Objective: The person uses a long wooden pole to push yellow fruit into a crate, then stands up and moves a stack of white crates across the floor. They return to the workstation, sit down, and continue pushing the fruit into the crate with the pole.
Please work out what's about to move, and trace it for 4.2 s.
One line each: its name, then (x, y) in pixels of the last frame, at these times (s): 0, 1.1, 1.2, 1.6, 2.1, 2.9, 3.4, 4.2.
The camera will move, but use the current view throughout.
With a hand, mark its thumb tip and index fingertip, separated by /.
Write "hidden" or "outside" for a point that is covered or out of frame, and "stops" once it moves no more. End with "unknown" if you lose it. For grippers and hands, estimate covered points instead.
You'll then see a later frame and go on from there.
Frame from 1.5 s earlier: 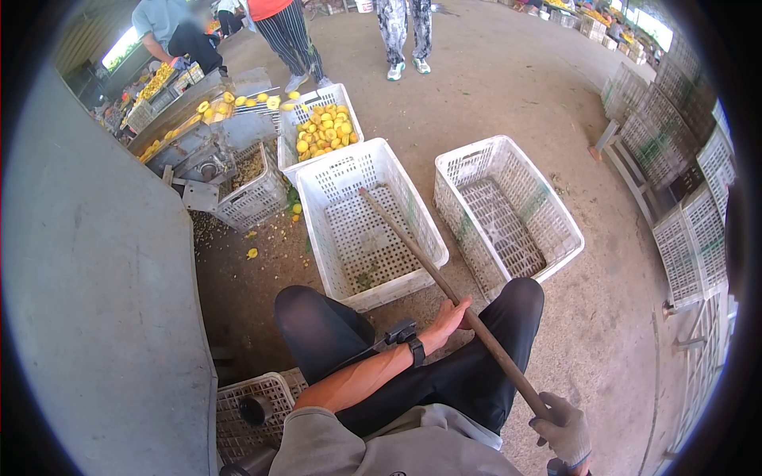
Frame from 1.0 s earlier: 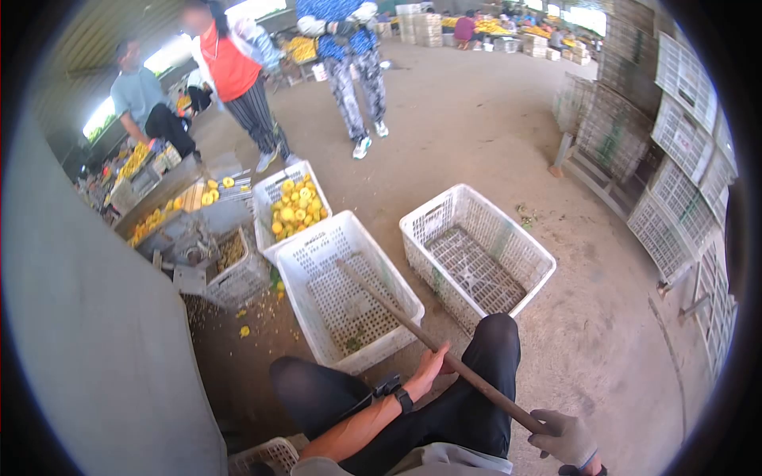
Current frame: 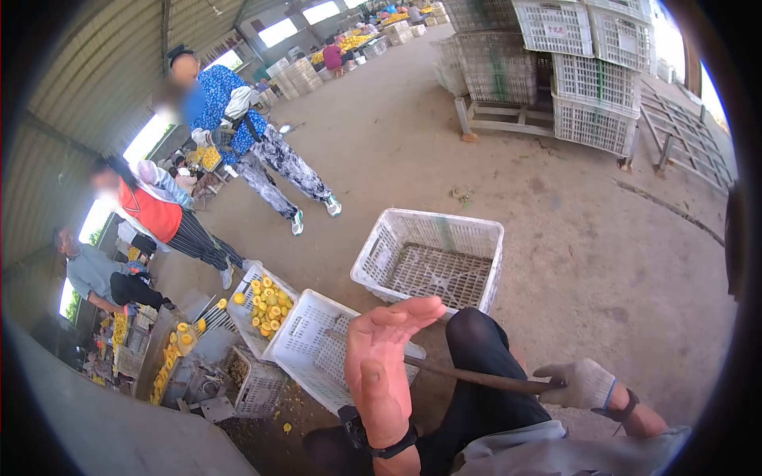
long wooden pole: (441, 370) (438, 369) (438, 369) (421, 370) (416, 369) (425, 368) (425, 369) (417, 377)
left hand: (371, 364)/(403, 313) (332, 347)/(321, 340) (326, 352)/(316, 346) (328, 363)/(321, 362) (312, 368)/(310, 370) (318, 364)/(315, 365) stops
right hand: (544, 401)/(544, 376) (544, 399)/(543, 375) (544, 399)/(543, 374) (544, 399)/(539, 376) (545, 398)/(542, 374) (544, 397)/(541, 374) (542, 397)/(541, 373) (540, 416)/(535, 391)

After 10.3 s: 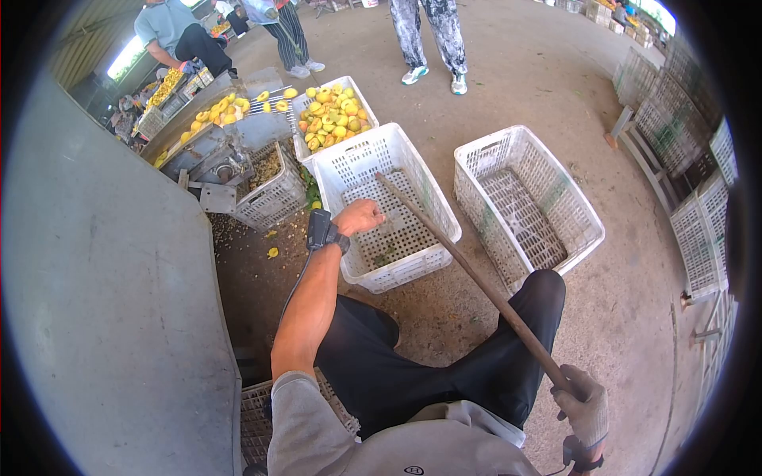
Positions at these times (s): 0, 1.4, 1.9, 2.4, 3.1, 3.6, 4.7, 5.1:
long wooden pole: (481, 283) (387, 154) (375, 144) (518, 227) (638, 318) (586, 312) (506, 306) (522, 312)
clean white plastic crate: (385, 207) (341, 138) (329, 132) (337, 121) stops
dirty white crate with green stripe: (527, 208) (527, 208) (527, 208) (527, 208) (527, 208) (496, 204) (386, 209) (383, 208)
left hand: (383, 219)/(376, 218) (381, 216)/(372, 215) (387, 212)/(378, 208) (462, 205)/(461, 183) (611, 294)/(614, 286) (544, 294)/(547, 283) (493, 302)/(492, 293) (503, 303)/(499, 297)
right hand: (561, 396)/(566, 372) (425, 187)/(425, 185) (430, 174)/(429, 161) (630, 334)/(631, 300) unknown

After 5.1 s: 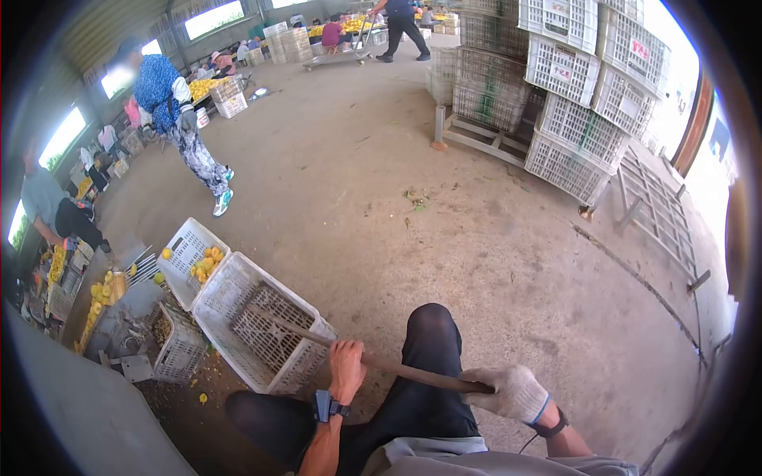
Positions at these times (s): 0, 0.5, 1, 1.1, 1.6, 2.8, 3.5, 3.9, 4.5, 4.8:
long wooden pole: (371, 359) (368, 359) (356, 356) (353, 356) (347, 349) hidden (265, 176) (356, 52) outside outside
left hand: (369, 356)/(362, 354) (370, 371)/(372, 356) (378, 366)/(378, 358) (377, 367)/(377, 358) (345, 362)/(340, 342) unknown
right hand: (467, 401)/(466, 377) (449, 395)/(448, 374) (447, 396)/(446, 376) (445, 398)/(445, 378) (452, 383)/(451, 364) unknown

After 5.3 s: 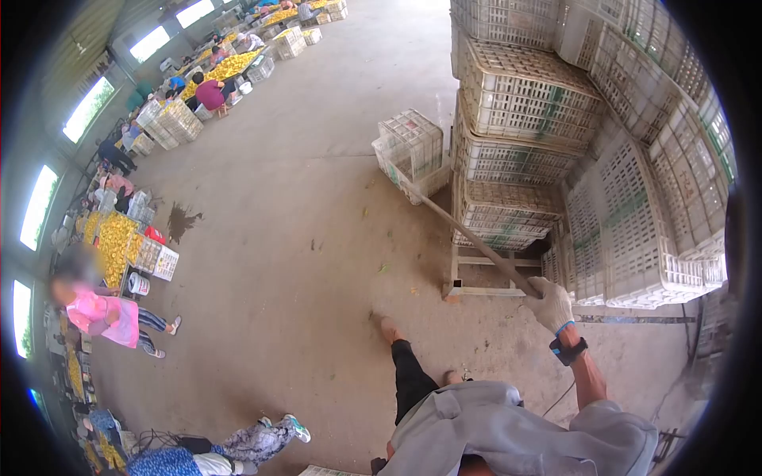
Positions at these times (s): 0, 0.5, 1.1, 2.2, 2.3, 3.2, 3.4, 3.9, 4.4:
long wooden pole: (470, 237) (409, 147) (399, 89) (382, 109) (381, 115) (350, 243) (346, 290) (350, 419) (343, 468)
stack of nested white crates: (411, 155) (411, 155) (411, 155) (412, 87) (411, 96) (379, 245) (371, 290) (375, 419) outside
left hand: (404, 427)/(406, 430) (317, 295)/(321, 301) (379, 146)/(376, 145) (394, 135)/(395, 135) (392, 141)/(393, 141) (360, 269)/(364, 271) (359, 308)/(362, 309) (366, 405)/(371, 408) (354, 463)/(359, 465)
right hand: (528, 299)/(531, 283) (445, 161)/(447, 158) (401, 93)/(404, 94) (359, 78)/(364, 76) (358, 83)/(361, 82) (326, 190)/(327, 192) (318, 244)/(318, 247) (321, 425)/(323, 428) (321, 469)/outside

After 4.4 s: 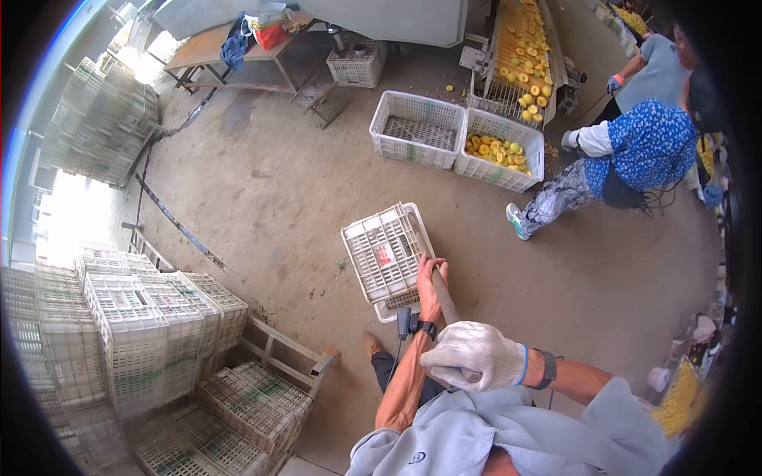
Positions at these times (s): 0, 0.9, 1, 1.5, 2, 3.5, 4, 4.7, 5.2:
long wooden pole: (445, 300) (258, 195) (257, 196) (252, 140) (231, 92) (277, 31) (314, 58) (306, 95) (314, 104)
stack of nested white crates: (389, 259) (375, 229) (384, 227) (399, 237) stops
left hand: (445, 267)/(441, 262) (321, 208)/(318, 194) (306, 200)/(306, 188) (294, 173)/(297, 173) (280, 133)/(281, 132) (291, 83)/(298, 81) (317, 88)/(323, 90) (346, 90)/(348, 89) (371, 108)/(372, 107)
right hand: (444, 371)/(430, 360) (200, 298)/(173, 265) (200, 257)/(185, 228) (180, 105)/(184, 95) (158, 63)/(161, 59) outside (274, 22)/(278, 26) (251, 72)/(247, 80) (291, 93)/(287, 97)

